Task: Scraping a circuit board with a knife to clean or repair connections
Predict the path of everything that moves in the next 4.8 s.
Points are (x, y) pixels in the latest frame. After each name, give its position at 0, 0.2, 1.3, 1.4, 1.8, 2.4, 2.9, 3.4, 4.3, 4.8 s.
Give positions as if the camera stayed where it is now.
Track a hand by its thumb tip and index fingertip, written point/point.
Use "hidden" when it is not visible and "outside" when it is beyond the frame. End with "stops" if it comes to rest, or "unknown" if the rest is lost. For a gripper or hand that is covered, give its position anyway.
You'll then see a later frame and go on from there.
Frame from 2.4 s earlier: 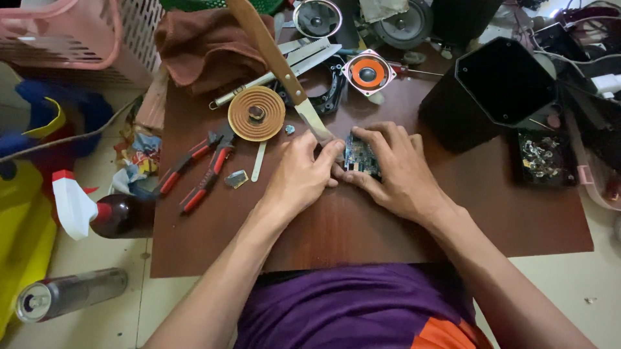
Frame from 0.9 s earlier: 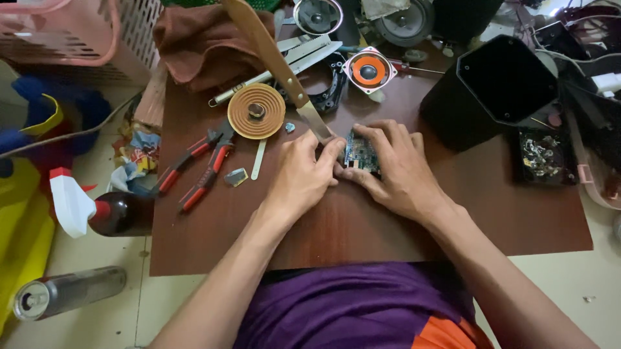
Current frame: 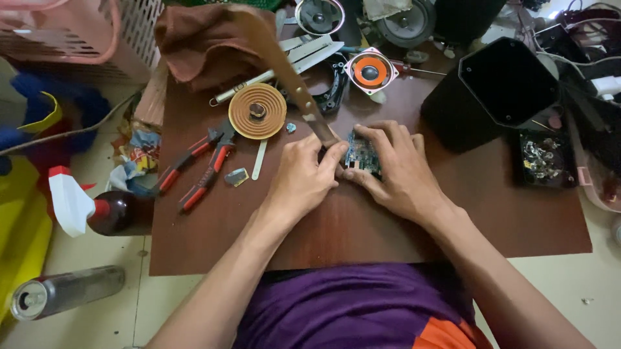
wooden-handled knife: (302, 99) (302, 99) (300, 99) (302, 99) (300, 98) (302, 97) (299, 97) (285, 96) (277, 104) (285, 90)
small blue circuit board: (362, 156) (363, 155) (363, 155) (363, 155) (363, 155) (363, 152) (363, 154) (364, 154) (374, 137) (386, 137)
left hand: (343, 141)/(340, 155) (344, 142)/(340, 153) (345, 141)/(344, 155) (343, 141)/(342, 155) (342, 142)/(340, 152) (350, 140)/(345, 153) (347, 140)/(345, 155) (342, 140)/(341, 153) (323, 144)/(338, 126) (332, 125)/(338, 122)
right hand: (347, 176)/(356, 130) (347, 176)/(354, 128) (347, 175)/(356, 128) (348, 175)/(356, 129) (348, 176)/(356, 128) (348, 173)/(360, 126) (349, 174)/(356, 128) (351, 173)/(358, 128) (359, 160)/(370, 111) (363, 156)/(384, 111)

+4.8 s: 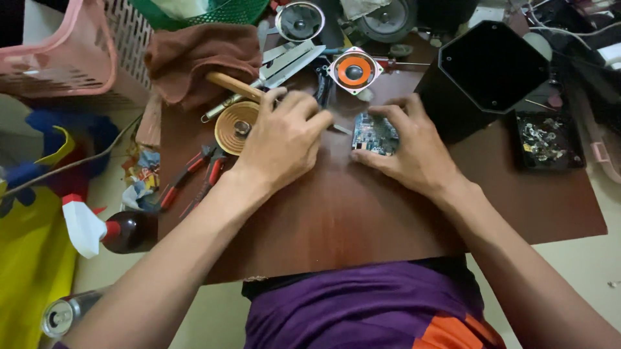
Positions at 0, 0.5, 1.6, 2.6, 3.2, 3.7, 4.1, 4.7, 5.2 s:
wooden-handled knife: (268, 100) (258, 133) stops
left hand: (318, 129)/(323, 125) (335, 137)/(328, 145) (337, 139)/(326, 150) (338, 137)/(327, 145) (334, 133)/(324, 143) (335, 142)/(325, 148) stops
right hand: (353, 156)/(369, 109) (350, 154)/(360, 110) (346, 154)/(348, 108) stops

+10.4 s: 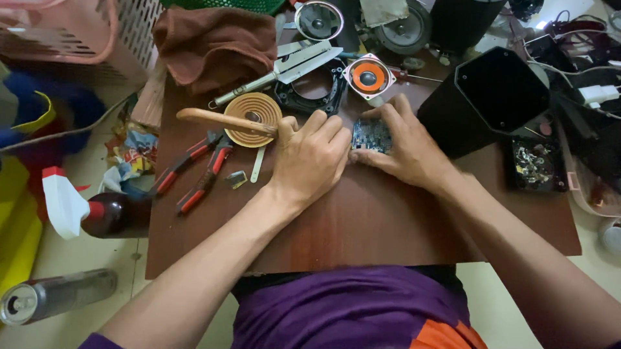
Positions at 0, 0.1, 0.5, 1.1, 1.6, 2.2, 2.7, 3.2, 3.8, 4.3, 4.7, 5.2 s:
wooden-handled knife: (272, 130) (272, 130) (272, 130) (275, 128) (276, 128) (275, 128) (274, 129) (269, 192) (292, 185) stops
small blue circuit board: (372, 137) (372, 137) (372, 137) (373, 137) (373, 136) (372, 136) (372, 135) (377, 144) (371, 158) stops
left hand: (347, 140)/(340, 146) (346, 141)/(341, 145) (348, 140)/(340, 145) (347, 147)/(342, 150) (349, 145)/(343, 149) (348, 149)/(344, 148) (349, 141)/(342, 145) (336, 151)/(336, 139) (336, 149)/(336, 152) (346, 148)/(339, 153) stops
right hand: (353, 156)/(365, 114) (353, 156)/(365, 114) (353, 156)/(365, 114) (352, 157)/(363, 112) (351, 158)/(364, 114) (352, 156)/(365, 113) (352, 156)/(366, 112) (360, 157)/(393, 119) (350, 169)/(387, 136) (349, 166)/(389, 134) stops

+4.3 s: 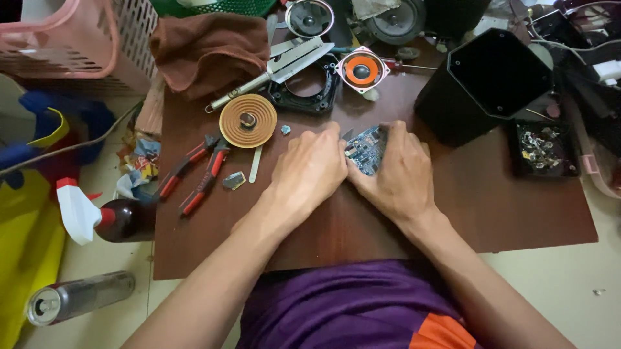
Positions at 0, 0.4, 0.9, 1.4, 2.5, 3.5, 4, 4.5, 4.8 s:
wooden-handled knife: (288, 183) (291, 184) (287, 181) (280, 175) (286, 176) (288, 179) (264, 156) (315, 199) (325, 200)
left hand: (339, 144)/(334, 149) (340, 145)/(335, 149) (342, 143)/(339, 149) (340, 143)/(339, 148) (340, 137)/(334, 148) (320, 156)/(330, 137) (305, 149)/(319, 125) (342, 163)/(349, 156) (334, 182)/(344, 162)

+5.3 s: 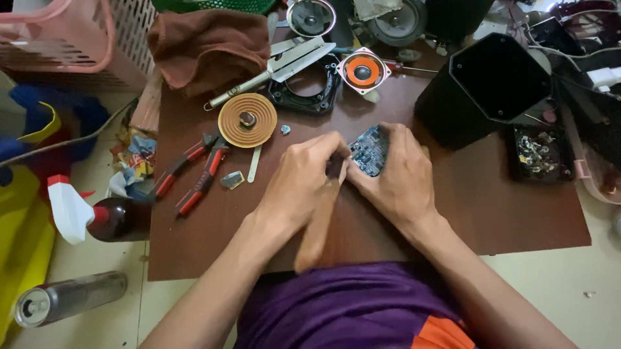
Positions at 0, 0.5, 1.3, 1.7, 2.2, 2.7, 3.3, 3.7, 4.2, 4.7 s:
wooden-handled knife: (329, 194) (343, 206) (344, 203) (342, 202) (293, 182) (274, 139) (275, 138) (278, 144) (283, 137) (272, 140)
left hand: (341, 165)/(344, 161) (329, 175)/(352, 160) (333, 179)/(349, 166) (333, 179)/(348, 166) (341, 159)/(342, 153) (339, 147)/(332, 141) (339, 139)/(331, 138) (337, 143)/(329, 142) (345, 150)/(338, 147) (335, 145)/(334, 138)
right hand: (348, 163)/(381, 127) (353, 164)/(382, 126) (356, 165)/(382, 126) (356, 165)/(382, 127) (350, 163)/(382, 126) (349, 164)/(380, 126) (348, 162)/(381, 125) (346, 160)/(377, 128) (349, 164)/(376, 127) (350, 169)/(368, 121)

